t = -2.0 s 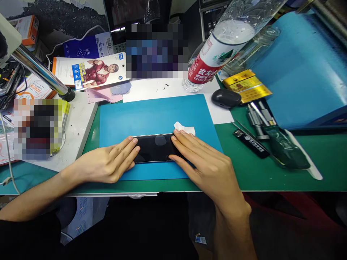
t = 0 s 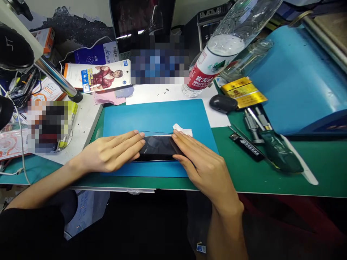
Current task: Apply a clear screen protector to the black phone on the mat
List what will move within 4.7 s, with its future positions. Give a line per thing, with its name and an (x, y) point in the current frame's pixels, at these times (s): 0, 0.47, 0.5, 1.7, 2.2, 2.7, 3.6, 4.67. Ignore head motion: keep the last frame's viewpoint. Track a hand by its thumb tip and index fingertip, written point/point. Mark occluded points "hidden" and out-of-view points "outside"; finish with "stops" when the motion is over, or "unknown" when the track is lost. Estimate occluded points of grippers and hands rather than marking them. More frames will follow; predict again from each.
clear screen protector: (156, 144) (158, 128) (156, 125) (140, 117) stops
white cleaning wipe: (183, 131) (183, 131) (183, 131) (183, 138) (181, 143) (182, 141) (173, 133) (197, 146)
left hand: (134, 153)/(145, 144) (137, 126)/(142, 128) (136, 121)/(140, 126) (140, 165)/(132, 140) (139, 161)/(132, 137) (139, 161)/(132, 137) (140, 161)/(133, 136) (136, 156)/(130, 131)
right hand: (173, 155)/(171, 135) (195, 136)/(198, 113) (198, 136)/(202, 112) (170, 171)/(176, 144) (182, 165)/(186, 141) (187, 153)/(181, 147) (168, 163)/(169, 136) unknown

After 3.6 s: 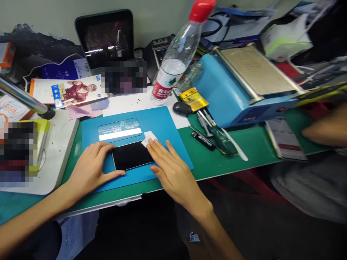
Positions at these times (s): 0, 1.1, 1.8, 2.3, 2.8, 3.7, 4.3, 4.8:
white cleaning wipe: (150, 140) (170, 149) stops
yellow needle-tip squeeze bottle: (325, 96) hidden hidden (150, 164) (160, 157) (337, 112) (310, 104) (287, 112)

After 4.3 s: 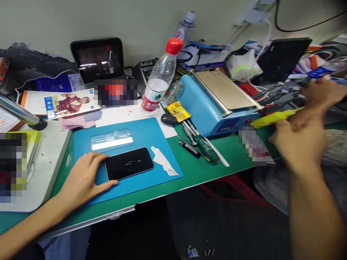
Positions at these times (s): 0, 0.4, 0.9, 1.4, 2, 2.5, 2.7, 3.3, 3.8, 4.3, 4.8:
white cleaning wipe: (164, 161) (162, 160) (159, 157) (143, 162) (147, 161) (142, 157) (137, 151) (132, 166) (115, 158) (107, 155) (111, 162)
yellow needle-tip squeeze bottle: (272, 118) (250, 126) (250, 126) hidden hidden hidden hidden hidden hidden hidden hidden
left hand: (116, 180)/(108, 157) (116, 181)/(109, 157) (117, 181)/(109, 158) (118, 181)/(110, 158) (118, 181)/(110, 159) (119, 182)/(111, 159) (119, 181)/(110, 159) (119, 184)/(111, 159) (88, 157)/(95, 164) (78, 153)/(73, 174) (82, 154)/(74, 174)
right hand: (265, 114)/(285, 116) (167, 170)/(165, 160) (162, 160)/(160, 160) (142, 197)/(140, 169) (140, 193)/(140, 164) (137, 194)/(139, 162) (129, 188)/(133, 157) (118, 199)/(124, 165) (104, 194)/(110, 162) (96, 194)/(103, 163) (96, 200)/(106, 166)

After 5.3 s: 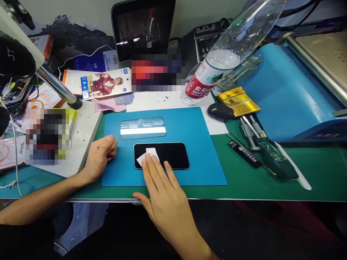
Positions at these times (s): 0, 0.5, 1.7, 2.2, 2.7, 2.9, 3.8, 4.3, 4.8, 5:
white cleaning wipe: (148, 156) (156, 146) (180, 149) (177, 141) (174, 139) (179, 156) (169, 155) (160, 148) (152, 145) (151, 146)
left hand: (114, 135)/(104, 153) (114, 135)/(105, 153) (119, 138)/(108, 156) stops
right hand: (130, 183)/(141, 155) (141, 178)/(151, 150) (165, 177)/(178, 149) (166, 175)/(175, 146) (165, 172)/(172, 144) (167, 184)/(173, 154) (156, 183)/(162, 155) (147, 179)/(155, 151) (139, 177)/(147, 149) (138, 179)/(145, 149)

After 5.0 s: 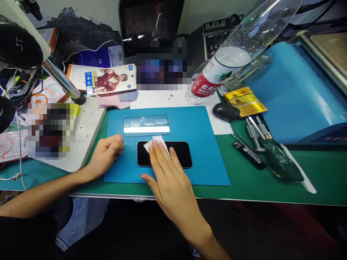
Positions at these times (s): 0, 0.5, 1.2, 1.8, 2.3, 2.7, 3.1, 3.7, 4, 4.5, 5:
white cleaning wipe: (155, 144) (150, 150) (139, 140) (144, 142) (151, 148) (159, 142) (166, 139) (177, 150) (179, 141) (180, 140) (187, 158)
left hand: (125, 135)/(114, 154) (125, 135)/(114, 154) (125, 135)/(113, 153) (125, 135)/(113, 154) (125, 135)/(113, 154) (125, 135)/(114, 154) (126, 136)/(114, 154) (126, 137)/(115, 155) (126, 136)/(115, 155) (126, 136)/(115, 155) (128, 141)/(127, 148)
right hand: (141, 176)/(150, 147) (134, 181)/(142, 152) (125, 170)/(133, 145) (128, 175)/(138, 148) (135, 178)/(146, 151) (142, 172)/(153, 145) (150, 168)/(162, 141) (160, 176)/(172, 151) (163, 168)/(176, 143) (167, 167)/(178, 140) (195, 175)/(187, 161)

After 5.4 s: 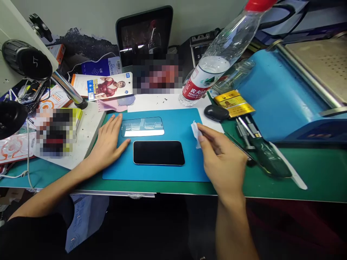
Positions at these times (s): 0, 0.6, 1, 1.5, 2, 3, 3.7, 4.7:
clear screen protector: (143, 127) (144, 127) (140, 124) (157, 150) (164, 158) (169, 153) (163, 149) (161, 152)
white cleaning wipe: (196, 133) (187, 130) stops
left hand: (130, 141)/(123, 115) (129, 139)/(129, 115) (127, 137)/(128, 116) (129, 160)/(124, 167) (124, 164)/(124, 180) (144, 171)/(142, 130) (146, 167)/(143, 140) (143, 167)/(137, 140)
right hand: (201, 137)/(198, 124) (203, 139)/(202, 125) (205, 141)/(203, 126) (216, 130)/(181, 138) (197, 141)/(171, 152) (186, 165)/(185, 135) (183, 161)/(185, 129) (181, 162)/(184, 133)

